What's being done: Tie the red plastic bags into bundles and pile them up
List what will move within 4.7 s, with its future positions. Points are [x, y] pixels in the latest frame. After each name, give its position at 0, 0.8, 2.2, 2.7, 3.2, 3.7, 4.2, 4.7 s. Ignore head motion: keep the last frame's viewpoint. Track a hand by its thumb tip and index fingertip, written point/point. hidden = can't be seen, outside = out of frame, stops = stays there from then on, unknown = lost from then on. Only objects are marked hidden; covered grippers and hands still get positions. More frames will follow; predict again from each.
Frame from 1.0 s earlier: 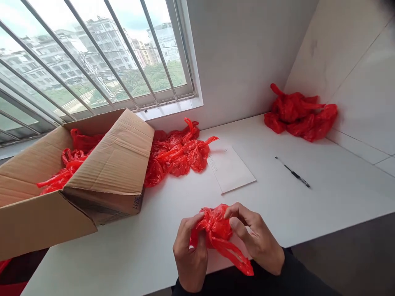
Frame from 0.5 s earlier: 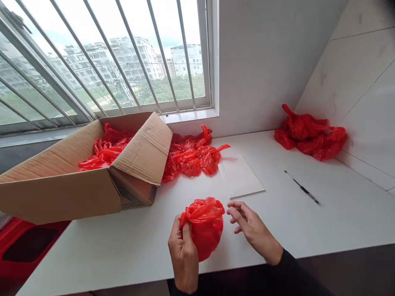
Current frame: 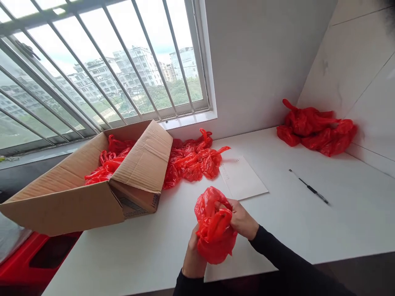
red plastic bag: [215, 224] [216, 192] [216, 193] [220, 182] [222, 184] stops
right hand: [216, 204]/[217, 211] [223, 179]/[221, 176] [221, 179]/[217, 174] [226, 175]/[224, 174] [226, 174]/[223, 171] [225, 177]/[220, 177] [222, 180]/[219, 177] [226, 176]/[223, 174]

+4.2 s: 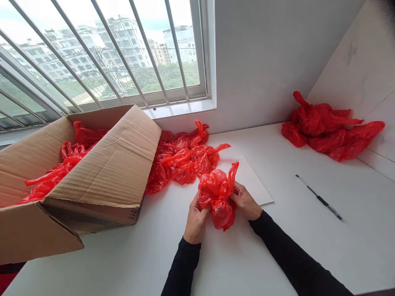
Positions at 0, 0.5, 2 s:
red plastic bag: [218, 197] [222, 196] [212, 190]
left hand: [213, 201]/[213, 190] [222, 207]/[219, 190] [215, 202]/[210, 189]
right hand: [222, 192]/[217, 185] [226, 186]/[223, 182] [222, 189]/[219, 175]

